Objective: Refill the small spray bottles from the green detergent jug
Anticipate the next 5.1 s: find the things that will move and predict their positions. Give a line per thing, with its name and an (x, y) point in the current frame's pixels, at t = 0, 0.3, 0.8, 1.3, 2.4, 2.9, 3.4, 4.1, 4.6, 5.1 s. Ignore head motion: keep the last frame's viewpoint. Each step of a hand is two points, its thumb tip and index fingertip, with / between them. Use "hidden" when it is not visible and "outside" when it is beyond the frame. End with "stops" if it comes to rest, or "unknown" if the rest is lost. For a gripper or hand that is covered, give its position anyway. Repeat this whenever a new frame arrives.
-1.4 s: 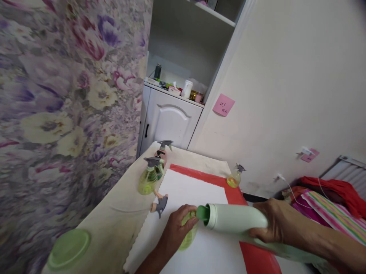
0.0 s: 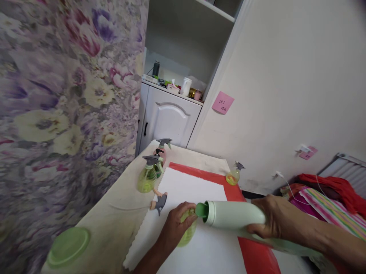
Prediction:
pale green detergent jug: (240, 219) (240, 219) (240, 221) (243, 233) (202, 176) stops
gray spray head with peach trigger and tube: (160, 202) (160, 202) (160, 202) (160, 202) (160, 202) (160, 202) (160, 202) (165, 184) (178, 170) (195, 194)
right hand: (250, 228)/(256, 224) (250, 228)/(256, 224) (248, 229)/(254, 225) (247, 224)/(249, 226) (216, 173)/(213, 186) (204, 224)/(203, 210) unknown

